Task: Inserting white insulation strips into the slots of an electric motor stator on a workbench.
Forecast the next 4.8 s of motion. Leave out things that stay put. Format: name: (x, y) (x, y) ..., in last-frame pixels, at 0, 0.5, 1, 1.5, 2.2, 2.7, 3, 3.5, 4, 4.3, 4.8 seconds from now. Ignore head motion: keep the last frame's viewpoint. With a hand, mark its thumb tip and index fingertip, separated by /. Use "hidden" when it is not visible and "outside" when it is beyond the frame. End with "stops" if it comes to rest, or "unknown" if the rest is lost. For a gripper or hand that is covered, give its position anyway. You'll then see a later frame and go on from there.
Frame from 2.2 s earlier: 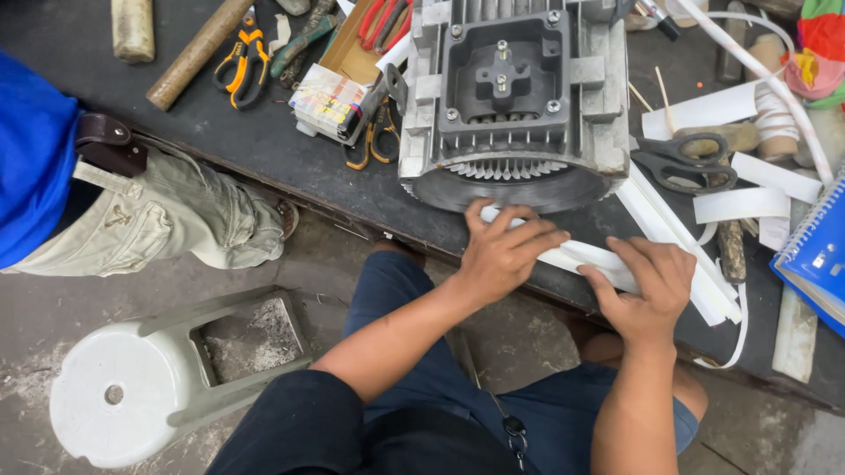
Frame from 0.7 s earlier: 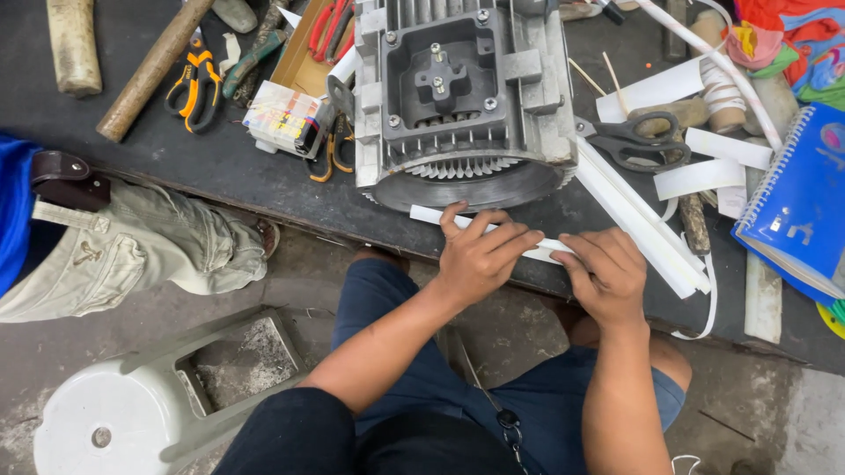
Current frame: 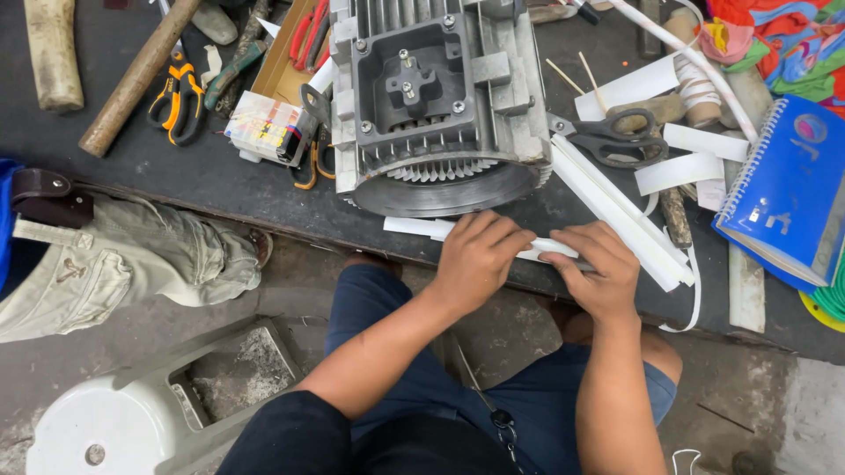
stack of folded white insulation strips: (486, 240) (485, 238) (529, 248) (515, 248) stops
white insulation strip: (618, 211) (618, 211) (618, 211) (618, 211) (612, 204) (612, 222) (595, 263) (602, 264) (607, 259) (605, 251) (617, 262)
left hand: (529, 240)/(532, 240) (533, 246)/(538, 243) (526, 255)/(528, 236) (522, 257)/(525, 245) (550, 251)/(549, 245) (547, 240)/(550, 195) (541, 241)/(556, 222) (543, 251)/(555, 231) (549, 247)/(551, 245) (546, 238)/(550, 236) (574, 263)/(582, 241)
right hand: (540, 243)/(550, 233) (551, 244)/(556, 244) (600, 266)/(608, 254) (585, 265)/(593, 248) (628, 221)/(626, 209) (657, 242)/(651, 236) (644, 276)/(634, 267) (552, 252)/(555, 236) (559, 245)/(560, 247) (581, 250)/(588, 233) (587, 253)/(589, 255)

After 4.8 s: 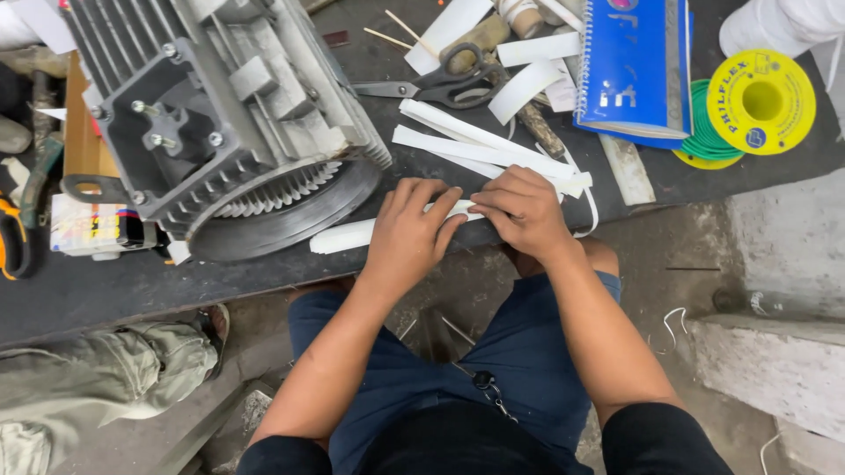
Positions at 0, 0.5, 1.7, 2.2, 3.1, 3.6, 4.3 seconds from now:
white insulation strip: (482, 205) (492, 197) (497, 200) (504, 200) (499, 200) (500, 203) (499, 208)
right hand: (469, 201)/(472, 202) (492, 199)/(495, 184) (507, 200)/(512, 196) (533, 207)/(539, 182) (562, 203)/(573, 185) (567, 205)/(574, 192) (546, 214)/(559, 180)

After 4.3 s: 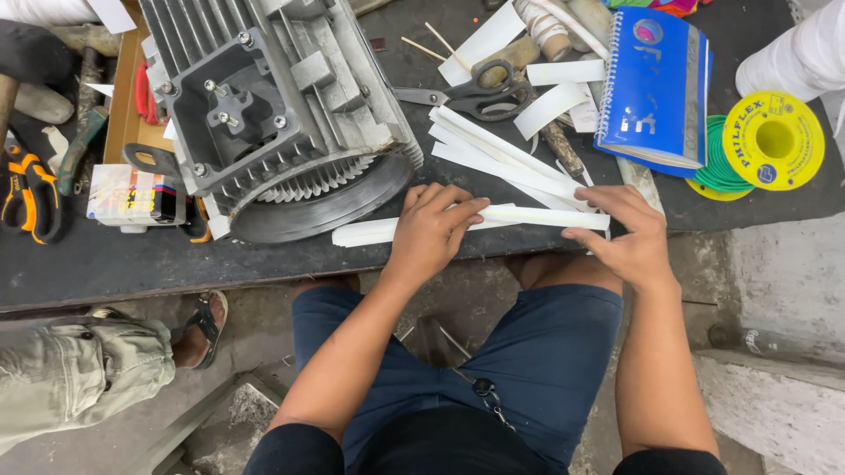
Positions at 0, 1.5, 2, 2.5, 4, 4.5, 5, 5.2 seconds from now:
white insulation strip: (520, 216) (516, 212) (513, 212) (509, 214) (534, 211) (542, 207) (521, 202) (487, 201)
left hand: (481, 218)/(483, 207) (476, 216)/(478, 204) (476, 214)/(479, 205) (477, 218)/(478, 208) (485, 220)/(484, 199) (479, 219)/(478, 201) (456, 239)/(455, 219) (374, 269)/(373, 254)
right hand: (563, 226)/(578, 195) (532, 219)/(533, 202) (525, 218)/(526, 204) (504, 215)/(504, 209) (507, 215)/(506, 208) (504, 211)/(502, 204) (487, 208)/(485, 193) (457, 213)/(454, 196)

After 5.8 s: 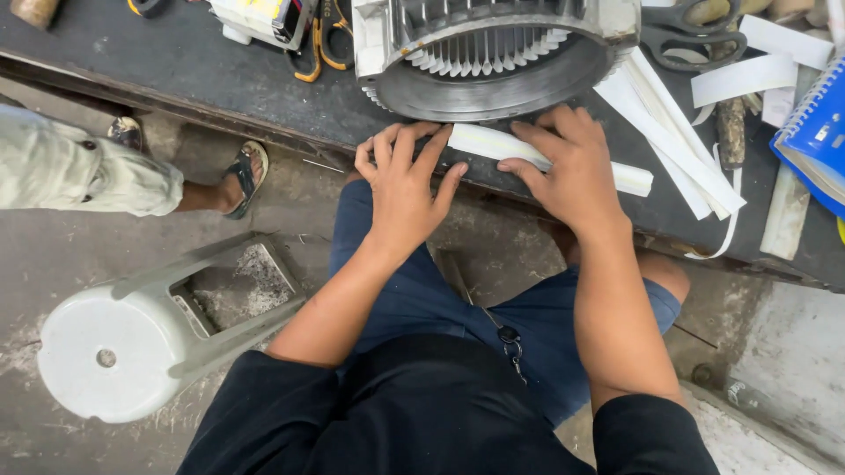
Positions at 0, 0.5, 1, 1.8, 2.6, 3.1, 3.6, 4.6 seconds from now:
white insulation strip: (508, 148) (518, 157) (537, 165) hidden hidden hidden hidden hidden
left hand: (461, 159)/(449, 133) (465, 159)/(463, 135) (466, 155)/(463, 146) (466, 159)/(464, 143) (502, 158)/(520, 153) (504, 154)/(519, 152) (507, 155)/(514, 153) (632, 199)/(618, 179)
right hand: (502, 160)/(513, 129) (505, 163)/(514, 147) (510, 167)/(518, 158) (508, 165)/(516, 156) (510, 171)/(527, 160) (521, 160)/(525, 166) (534, 167)/(539, 169) (591, 185)/(601, 187)

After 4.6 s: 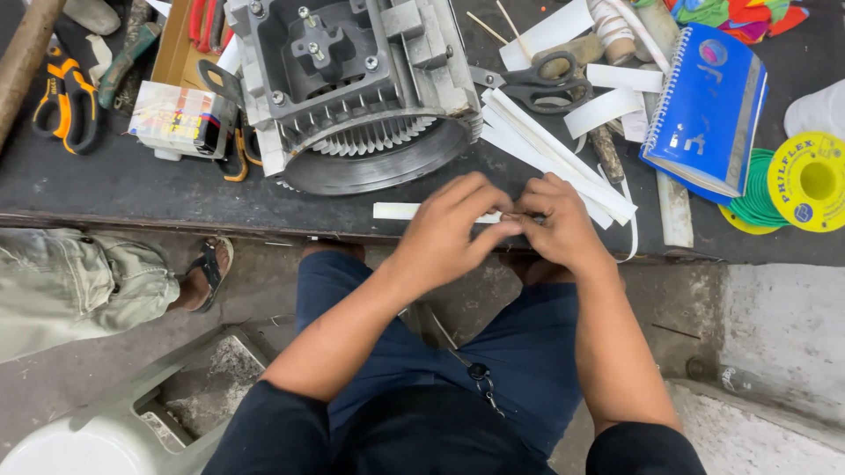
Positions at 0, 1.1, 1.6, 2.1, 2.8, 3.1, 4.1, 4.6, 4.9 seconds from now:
long white insulation strip: (562, 152) (548, 152) (566, 126) (551, 205) (561, 202) (578, 154) (576, 215) (599, 229) (593, 233)
left hand: (522, 229)/(507, 215) (505, 178)/(497, 154) (505, 179)/(492, 148) (503, 180)/(498, 156) (510, 181)/(507, 160) (510, 182)/(490, 145) (513, 192)/(515, 181) (526, 206)/(529, 203) (525, 207)/(528, 207)
right hand: (508, 219)/(515, 220) (560, 163)/(560, 158) (610, 151)/(599, 148) (556, 218)/(557, 203) (573, 212)/(576, 194) (590, 166)/(599, 159) (535, 211)/(539, 193) (552, 220)/(551, 213) (542, 219)/(541, 214)

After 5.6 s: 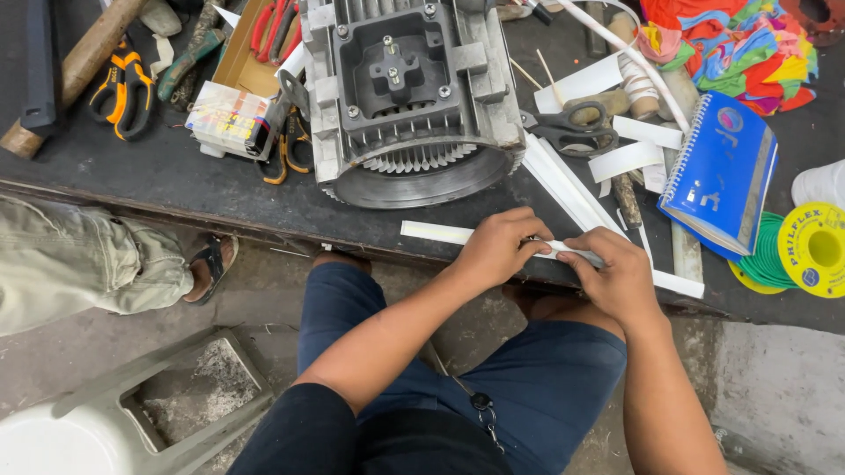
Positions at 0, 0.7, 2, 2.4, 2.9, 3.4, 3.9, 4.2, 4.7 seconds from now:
long white insulation strip: (617, 267) (613, 266) (605, 268) (613, 267) (620, 268) (613, 265) (601, 259) (617, 266) (610, 264)
right hand: (560, 252)/(564, 248) (580, 256)/(585, 250) (589, 272)/(597, 259) (601, 264)/(609, 267) (621, 279)/(634, 269) (631, 285)/(647, 266) (659, 278)/(656, 278) (668, 290)/(671, 277) (671, 288)/(669, 287)

